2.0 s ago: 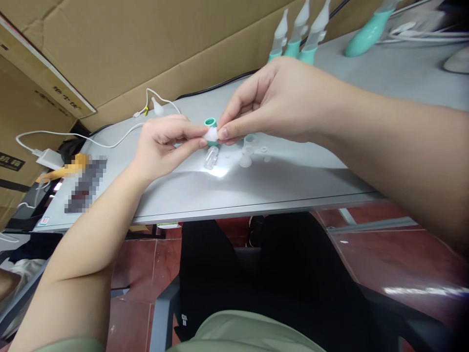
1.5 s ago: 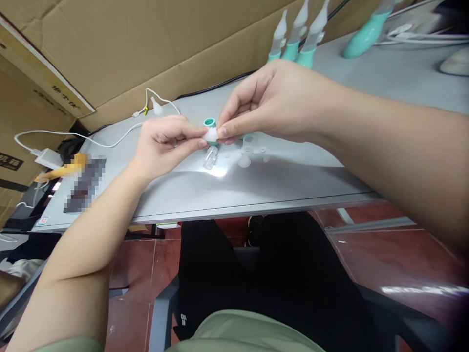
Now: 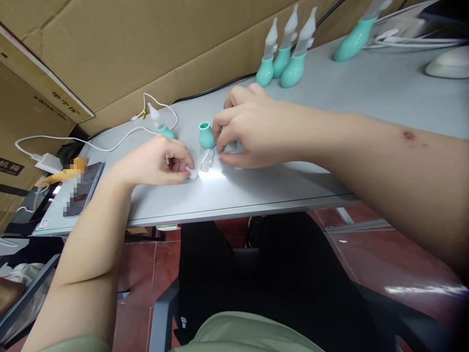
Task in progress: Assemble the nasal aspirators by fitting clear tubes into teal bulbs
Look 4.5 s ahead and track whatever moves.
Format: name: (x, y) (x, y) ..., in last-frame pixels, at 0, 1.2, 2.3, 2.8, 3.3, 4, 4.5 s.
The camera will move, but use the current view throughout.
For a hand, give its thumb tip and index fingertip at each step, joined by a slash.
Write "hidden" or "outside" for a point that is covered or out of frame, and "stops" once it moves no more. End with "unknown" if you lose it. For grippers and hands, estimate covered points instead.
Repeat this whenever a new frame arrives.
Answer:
clear plastic tube: (207, 160) (199, 149) (192, 124) (193, 124) stops
small translucent valve cap: hidden hidden (203, 123) (202, 129) (203, 132) stops
left hand: (187, 176)/(191, 176) (207, 164)/(197, 150) (205, 133)/(191, 121) (208, 127)/(192, 120) (211, 130)/(194, 123) (214, 132)/(199, 123) (197, 147)/(204, 119)
right hand: (217, 156)/(225, 157) (215, 146)/(221, 154) (204, 120)/(199, 125) (203, 124)/(199, 129) (203, 128)/(198, 133) (202, 129)/(204, 134) (197, 138)/(197, 115)

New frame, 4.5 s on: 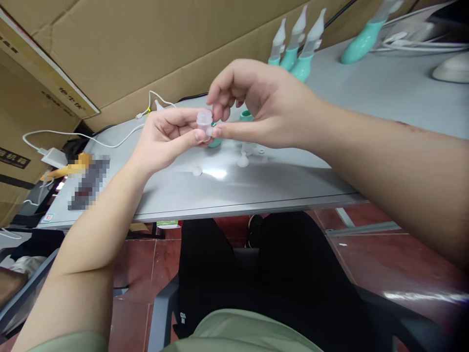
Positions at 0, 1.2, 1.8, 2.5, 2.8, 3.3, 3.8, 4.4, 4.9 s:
clear plastic tube: (204, 122) (209, 124) (217, 99) (221, 100) (221, 101) (217, 103) (212, 114) (215, 118) (221, 105)
teal bulb: (215, 140) (215, 140) (215, 140) (192, 123) (189, 126) (182, 128) (185, 127) stops
small translucent valve cap: (210, 131) hidden (212, 100) (215, 101) (216, 102) (213, 102) (208, 113) (211, 115) hidden
left hand: (204, 144)/(211, 116) (208, 137)/(213, 106) (208, 140)/(216, 114) (194, 128)/(190, 113) (195, 133)/(188, 114) (199, 135)/(201, 120) (200, 139)/(206, 115) stops
right hand: (205, 135)/(205, 112) (203, 130)/(201, 123) (226, 102)/(217, 100) (224, 103)/(220, 102) (224, 105)/(220, 103) (219, 109)/(216, 105) (214, 120)/(211, 114) (214, 124)/(212, 118) (219, 114)/(203, 106)

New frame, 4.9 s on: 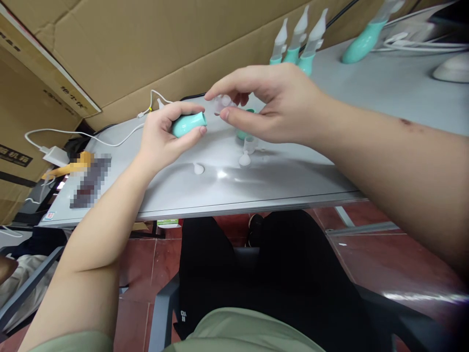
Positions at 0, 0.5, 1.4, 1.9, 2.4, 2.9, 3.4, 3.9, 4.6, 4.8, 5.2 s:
white pointed nozzle tip: (199, 168) (199, 168) (199, 168) (199, 168) (199, 168) (199, 168) (199, 168) (199, 168) (197, 169) (196, 169) (217, 104)
clear plastic tube: (224, 104) (221, 101) (210, 120) (211, 122) (211, 121) (210, 124) (211, 128) (205, 123) (198, 117) stops
teal bulb: (188, 124) (187, 125) (186, 126) (187, 127) (188, 127) (189, 130) (191, 134) (186, 129) (177, 123) stops
left hand: (203, 139)/(205, 113) (202, 139)/(201, 115) (202, 139)/(202, 114) (203, 141)/(202, 115) (202, 137)/(201, 112) (204, 137)/(200, 116) (205, 139)/(212, 121) (210, 135)/(208, 117) (195, 126)/(190, 114) stops
right hand: (221, 113)/(205, 105) (215, 113)/(225, 94) (204, 128)/(225, 116) (198, 127)/(223, 119) (198, 130)/(223, 121) (205, 127)/(224, 125) (202, 131)/(220, 128) (199, 125)/(215, 119) unknown

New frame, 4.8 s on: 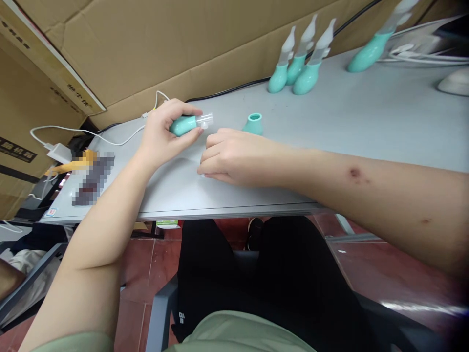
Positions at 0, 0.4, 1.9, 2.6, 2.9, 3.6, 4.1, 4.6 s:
white pointed nozzle tip: (201, 171) (226, 108) (223, 115) (224, 122) (224, 121) (224, 126) (223, 126) (218, 103)
clear plastic tube: (204, 120) (204, 120) (210, 118) (213, 126) (213, 125) (213, 128) (213, 128) (210, 118)
teal bulb: (183, 125) (182, 126) (186, 126) (189, 132) (189, 132) (190, 135) (191, 136) (204, 135)
small translucent valve cap: (204, 125) (203, 124) (210, 123) (212, 130) (212, 130) (213, 133) (213, 133) (210, 120)
left hand: (200, 131)/(198, 117) (203, 131)/(199, 117) (204, 139)/(200, 115) (204, 139)/(205, 124) (204, 139)/(207, 124) (205, 141)/(207, 128) (208, 141)/(207, 128) (214, 127)/(211, 119)
right hand: (206, 166)/(217, 177) (226, 111)/(230, 109) (222, 117)/(224, 116) (221, 124)/(226, 124) (220, 123)/(225, 124) (222, 127)/(227, 130) (221, 129)/(228, 132) (235, 98)/(228, 78)

